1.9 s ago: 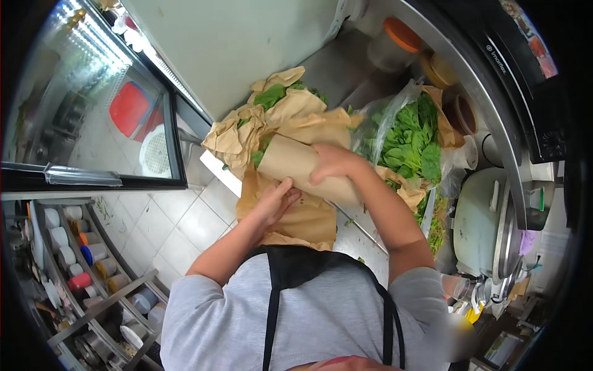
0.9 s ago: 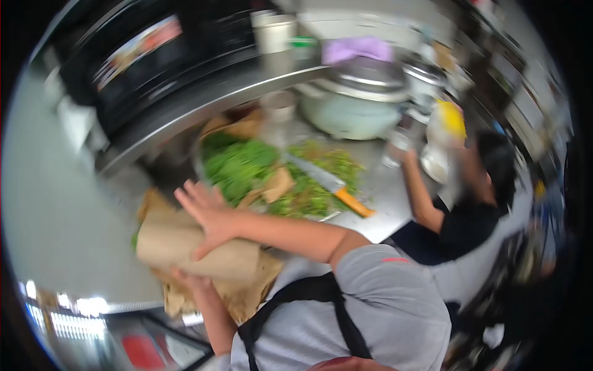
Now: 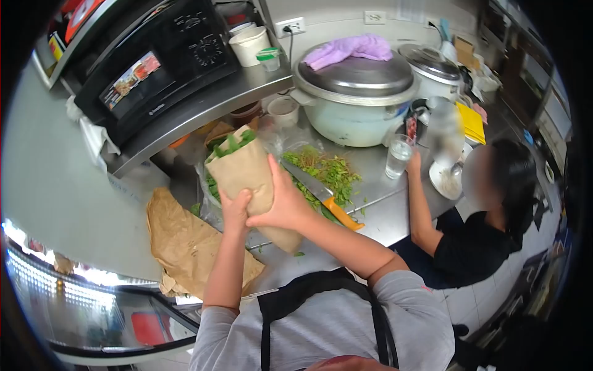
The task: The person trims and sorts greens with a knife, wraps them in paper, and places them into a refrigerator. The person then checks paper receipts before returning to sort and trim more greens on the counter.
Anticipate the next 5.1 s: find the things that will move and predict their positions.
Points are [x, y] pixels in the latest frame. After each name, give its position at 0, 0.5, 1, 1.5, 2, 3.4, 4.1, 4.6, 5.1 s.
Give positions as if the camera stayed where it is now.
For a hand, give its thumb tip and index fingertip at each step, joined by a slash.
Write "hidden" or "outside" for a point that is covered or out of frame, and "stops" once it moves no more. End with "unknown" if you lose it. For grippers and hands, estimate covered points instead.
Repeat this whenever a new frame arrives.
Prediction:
paper-wrapped bundle of greens: [250, 187] [329, 143] [350, 141] [343, 151] [336, 149] [133, 321] [132, 318] [107, 315] [91, 321]
orange rubber band: hidden hidden hidden hidden [262, 158] hidden hidden [103, 325] [90, 322]
glass refrigerator door: [102, 317] [102, 317] [102, 317] [102, 317] [102, 317] [102, 317] [85, 348] [77, 342] [81, 339]
left hand: [246, 189]/[232, 170] [254, 39]/[252, 33] [256, 40]/[249, 38] [248, 16]/[246, 16] [256, 142]/[256, 142] [109, 325]/[110, 320] [117, 338]/[118, 332] [106, 338]/[108, 330] [96, 331]/[100, 320]
right hand: [251, 211]/[274, 156] [342, 157]/[338, 123] [366, 152]/[351, 127] [358, 160]/[342, 141] [361, 149]/[318, 137] [140, 329]/[123, 303] [141, 319]/[119, 304] [116, 318]/[98, 303] [88, 325]/[83, 331]

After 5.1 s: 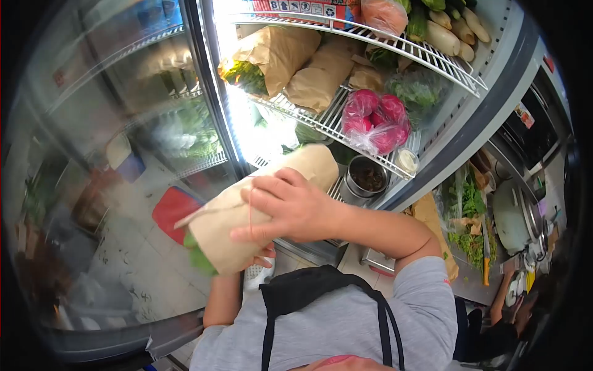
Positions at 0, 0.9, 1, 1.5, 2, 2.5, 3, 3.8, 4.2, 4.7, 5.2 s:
paper-wrapped bundle of greens: [258, 211] [350, 65] [351, 65] hidden hidden hidden hidden hidden hidden hidden hidden
left hand: [213, 223]/[259, 216] [356, 55]/[343, 39] [358, 50]/[350, 40] [362, 27]/[356, 19] [353, 62]/[362, 45] [353, 48]/[360, 33] [360, 30]/[370, 10] [327, 94]/[343, 63] [322, 99]/[346, 83] [406, 246]/[399, 240] [449, 199]/[446, 194]
right hand: [267, 226]/[235, 233] [450, 207]/[454, 185] [452, 206]/[456, 183] [445, 178]/[451, 159] [436, 163]/[441, 152] [435, 162]/[440, 156] [436, 160]/[440, 154] [434, 172]/[434, 164] [423, 211]/[429, 203] [432, 297]/[438, 281] [451, 275]/[453, 268]

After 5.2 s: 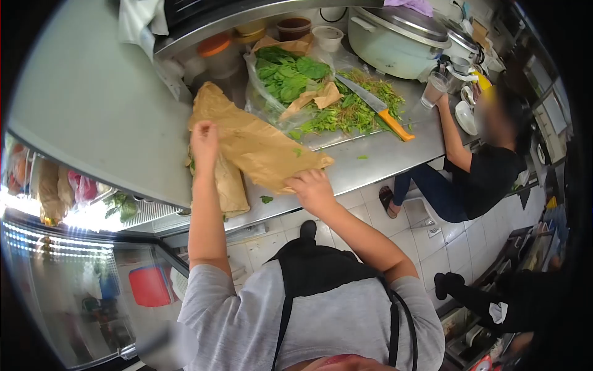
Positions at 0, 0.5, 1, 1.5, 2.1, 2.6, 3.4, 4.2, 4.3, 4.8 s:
crumpled brown paper sheet: [255, 148] [243, 147] [263, 134] [257, 105] stops
large bunch of leafy greens: [292, 76] [292, 76] [292, 76] [292, 76] [294, 71] [286, 71] [281, 66] [298, 64] [288, 68] [284, 75]
left hand: [213, 125]/[212, 122] [232, 152]/[212, 134] [240, 119]/[224, 104] [312, 70]/[304, 64] [307, 80]/[301, 62] [302, 82]/[293, 69] [292, 84]/[283, 72] [306, 86]/[293, 63] [293, 86]/[288, 70] [277, 79]/[269, 72]
right hand: [296, 190]/[288, 182] [282, 183]/[274, 162] [374, 121]/[375, 103] [385, 120]/[382, 106] [385, 119]/[381, 106] [385, 119]/[382, 105] [310, 55]/[309, 54] [330, 83]/[327, 64] [319, 90]/[312, 71] [316, 96]/[310, 89]

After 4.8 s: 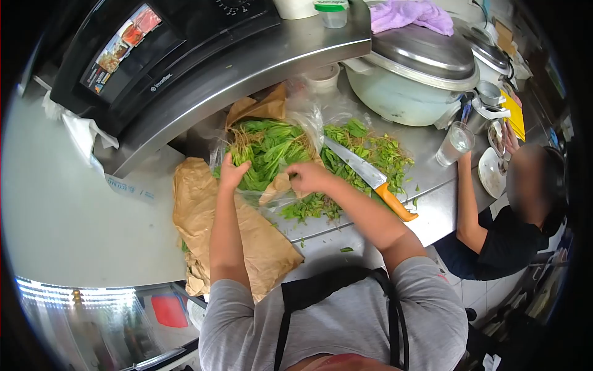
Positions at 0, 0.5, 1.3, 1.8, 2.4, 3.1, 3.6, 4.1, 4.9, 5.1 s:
orange-handled knife: [372, 177] [372, 177] [372, 177] [372, 177] [371, 176] [369, 174] [392, 192] [372, 206] [365, 198] [361, 193]
large bunch of leafy greens: [259, 151] [242, 151] [243, 156] [245, 158] [231, 160] [247, 202] [317, 195] [327, 206] stops
left hand: [249, 162]/[242, 151] [256, 170]/[244, 154] [267, 166]/[253, 140] [246, 168]/[229, 151] [207, 170]/[196, 154] [237, 202]/[220, 173] [354, 193]/[343, 167] [348, 205]/[335, 180] stops
right hand: [291, 186]/[287, 171] [263, 134]/[261, 122] [265, 144]/[263, 146] [274, 133]/[273, 124] [291, 115]/[290, 113] [373, 184]/[381, 163] [398, 206]/[402, 186] [383, 230]/[388, 216] [372, 214]/[372, 207] [372, 207]/[373, 201]

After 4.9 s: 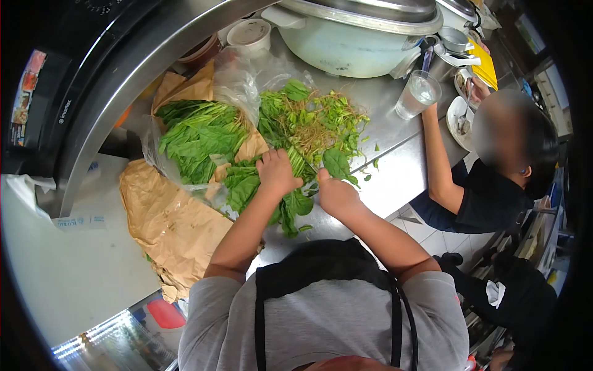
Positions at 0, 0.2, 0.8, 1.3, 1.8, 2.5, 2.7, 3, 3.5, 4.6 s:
crumpled brown paper sheet: [171, 227] [171, 227] [171, 227] [171, 227] [171, 227] [171, 227] [171, 227] [196, 228] [184, 230] [171, 231]
large bunch of leafy greens: [273, 185] [271, 188] [274, 191] [245, 201] [237, 203] [178, 240] [149, 266] [159, 287] [194, 271] [211, 259]
left hand: [297, 182]/[279, 154] [295, 183]/[279, 153] [274, 182]/[264, 150] [249, 189]/[238, 162] [238, 189]/[231, 163] [163, 217]/[161, 182] [147, 243]/[130, 213] [161, 267]/[144, 242] [212, 245]/[192, 229] [275, 195]/[263, 184]
right hand: [326, 188]/[325, 179] [325, 179]/[326, 170] [298, 186]/[301, 167] [276, 178]/[266, 154] [258, 159]/[258, 160] [297, 139]/[297, 128] [299, 150]/[298, 139] [256, 247]/[243, 244] [264, 245]/[262, 245] [330, 177]/[328, 169]

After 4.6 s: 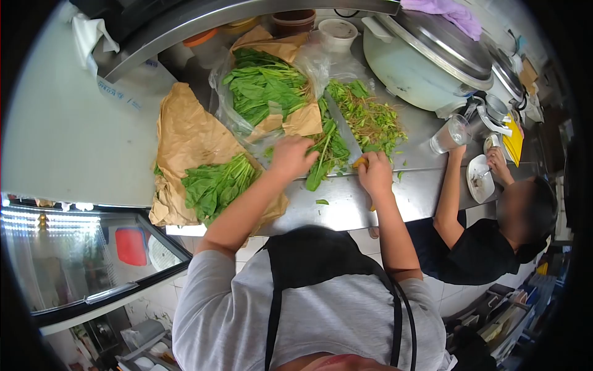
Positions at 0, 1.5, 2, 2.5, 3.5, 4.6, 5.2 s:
orange-handled knife: [354, 153] [330, 126] [353, 151] [382, 137] [368, 151] [366, 153] [378, 157]
few loose leafy stems: [322, 156] [226, 168] [237, 185] hidden hidden hidden hidden
small bunch of leafy greens: [264, 88] [264, 88] [264, 88] [268, 86] [241, 80] [258, 87] [274, 68]
left hand: [316, 156]/[309, 143] [227, 146]/[230, 130] [228, 136]/[219, 130] [275, 75]/[272, 63] [207, 54]/[213, 58] [247, 80]/[246, 73] [254, 50]/[261, 40]
right hand: [364, 164]/[365, 157] [322, 141]/[320, 130] [362, 171]/[366, 155] [394, 164]/[397, 148] [372, 177]/[377, 161] [367, 175]/[372, 159] [375, 179]/[383, 164]

